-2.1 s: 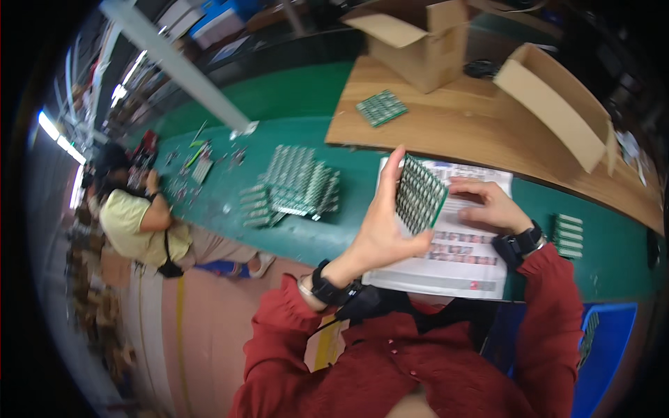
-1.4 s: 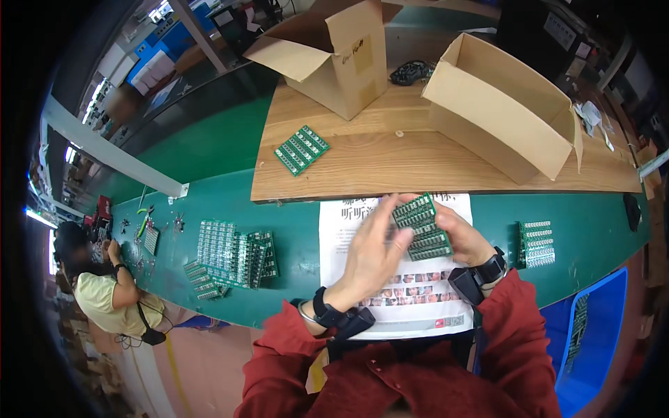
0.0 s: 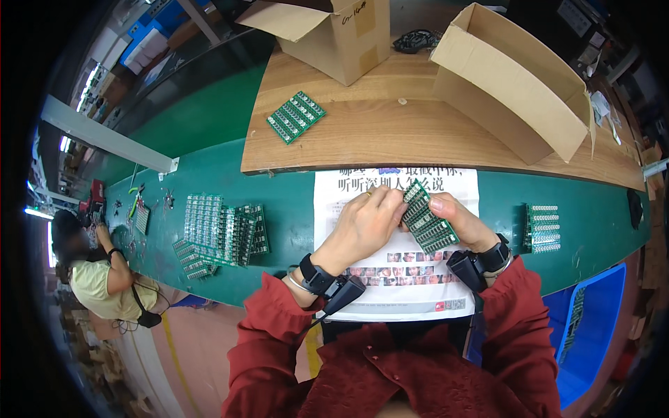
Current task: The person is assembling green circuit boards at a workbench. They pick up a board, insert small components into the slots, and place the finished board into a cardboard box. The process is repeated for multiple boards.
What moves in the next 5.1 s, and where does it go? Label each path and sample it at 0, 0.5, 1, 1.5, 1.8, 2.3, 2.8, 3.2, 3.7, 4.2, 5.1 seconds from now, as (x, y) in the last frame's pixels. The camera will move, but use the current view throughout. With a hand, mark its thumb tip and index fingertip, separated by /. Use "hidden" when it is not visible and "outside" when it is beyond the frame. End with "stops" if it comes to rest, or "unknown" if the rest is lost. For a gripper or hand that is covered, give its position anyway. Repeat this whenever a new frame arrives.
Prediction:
green circuit board: (428, 217) (427, 216) (433, 214) (421, 219) (422, 216) (423, 216) (426, 214) (423, 214) (401, 225) (395, 216) (434, 204)
left hand: (401, 207)/(397, 200) (399, 209)/(395, 199) (401, 212)/(399, 202) (408, 208)/(402, 204) (403, 212)/(400, 209) (409, 209)/(404, 208) (413, 211)/(407, 206) (403, 213)/(398, 206) (384, 207)/(385, 201) (375, 207)/(378, 202) (406, 214)/(403, 206)
right hand: (427, 201)/(404, 219) (432, 194)/(401, 212) (442, 184)/(400, 191) (417, 201)/(404, 195) (423, 194)/(399, 206) (422, 194)/(400, 198) (427, 191)/(403, 195) (424, 192)/(399, 199) (394, 195)/(374, 198) (392, 192)/(373, 189) (444, 172)/(402, 186)

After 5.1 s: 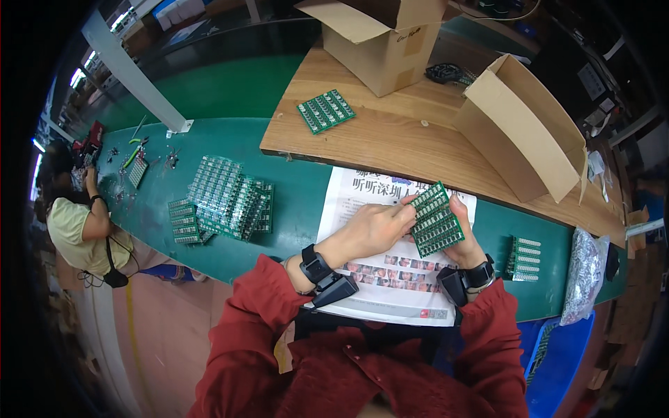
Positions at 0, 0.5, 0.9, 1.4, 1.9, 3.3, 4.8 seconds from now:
left hand: (406, 225)/(406, 216) (421, 227)/(419, 217) (415, 225)/(413, 218) (418, 228)/(414, 220) (414, 226)/(410, 219) (421, 234)/(419, 222) (422, 239)/(415, 232)
right hand: (451, 192)/(410, 197) (429, 206)/(403, 198) (441, 193)/(407, 196) (447, 191)/(408, 196) (448, 190)/(408, 197) (442, 194)/(406, 196) (443, 192)/(405, 197)

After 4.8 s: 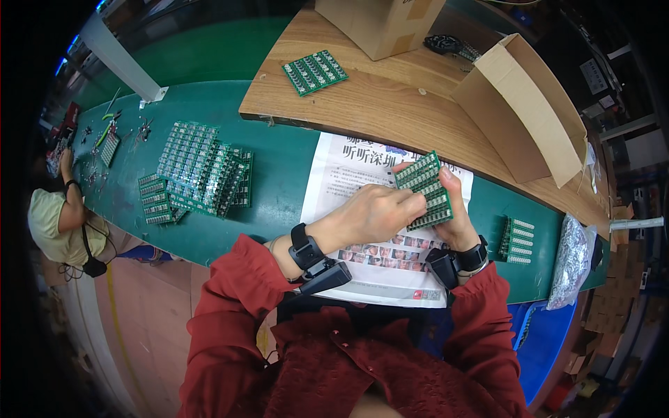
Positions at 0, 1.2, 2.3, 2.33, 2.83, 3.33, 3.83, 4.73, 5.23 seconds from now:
green circuit board: (425, 190) (428, 184) (427, 182) (425, 183) (408, 174) (408, 178) (412, 177) (419, 176) (422, 178)
right hand: (444, 166)/(400, 169) (451, 154)/(407, 162) (450, 160)/(411, 159) (446, 161)/(409, 160) (423, 200)/(432, 153) (401, 217)/(406, 162) (401, 216)/(415, 160) (437, 211)/(423, 144) (446, 207)/(428, 144)

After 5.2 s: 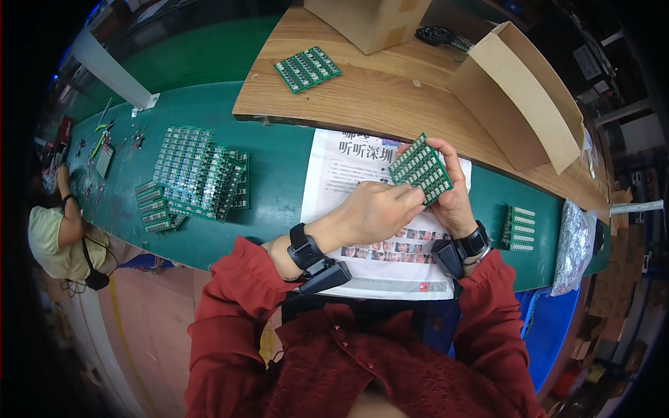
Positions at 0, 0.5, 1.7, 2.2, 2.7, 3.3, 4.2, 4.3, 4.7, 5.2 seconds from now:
green circuit board: (421, 170) (426, 171) (395, 183) (396, 191) (393, 194) (389, 193) (383, 185) (385, 186) (383, 185) (380, 180)
left hand: (416, 209)/(412, 201) (413, 210)/(409, 201) (396, 169)/(402, 151) (405, 183)/(408, 165) (400, 178)/(407, 176) (390, 164)/(401, 168) (381, 152)/(401, 160) (380, 153)/(401, 160) (379, 152)/(400, 161) (372, 142)/(400, 157)
right hand: (447, 199)/(425, 136) (463, 187)/(431, 133) (415, 184)/(428, 151) (420, 172)/(426, 160) (421, 173)/(428, 170) (411, 173)/(416, 166) (414, 177)/(420, 170) (415, 177)/(420, 171) (408, 175)/(413, 166) (417, 177)/(423, 169)

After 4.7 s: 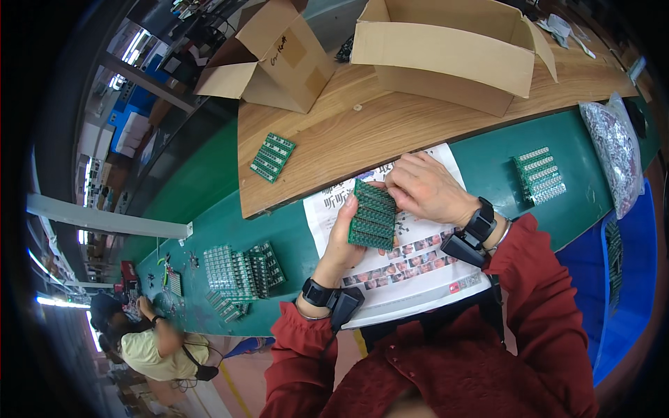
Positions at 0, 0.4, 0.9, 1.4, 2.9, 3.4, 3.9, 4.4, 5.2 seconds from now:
left hand: (349, 194)/(381, 185) (338, 190)/(378, 182) (338, 192)/(378, 183) (342, 192)/(381, 187) (335, 186)/(376, 184) (339, 189)/(379, 185) (350, 193)/(382, 186) (350, 192)/(382, 186) (358, 190)/(385, 187)
right hand: (392, 194)/(389, 185) (402, 191)/(402, 181) (395, 196)/(393, 187) (395, 200)/(394, 193) (393, 201)/(397, 192) (398, 203)/(401, 195) (388, 201)/(387, 189) (390, 198)/(392, 190) (384, 194)/(385, 186)

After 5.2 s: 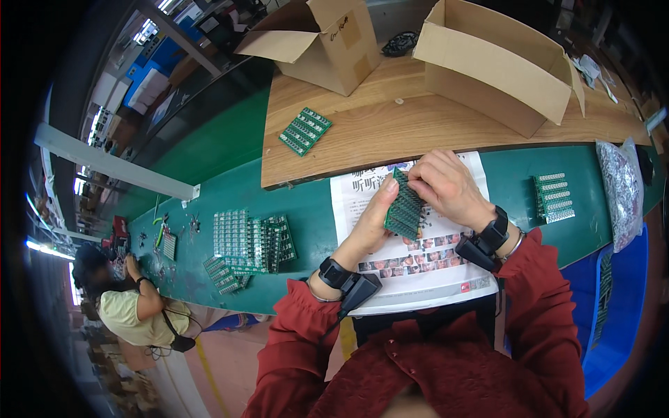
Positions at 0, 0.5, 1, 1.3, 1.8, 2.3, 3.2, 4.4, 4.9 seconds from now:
left hand: (391, 178)/(413, 182) (394, 183)/(413, 178) (397, 186)/(409, 172) (394, 182)/(410, 173) (385, 176)/(413, 178) (376, 177)/(410, 182) stops
right hand: (414, 187)/(416, 179) (418, 185)/(420, 178) (408, 183)/(411, 175) (408, 181)/(410, 174) (420, 178)/(421, 170) (404, 188)/(409, 180) (411, 189)/(413, 183) (418, 197)/(422, 191) (431, 194)/(432, 187)

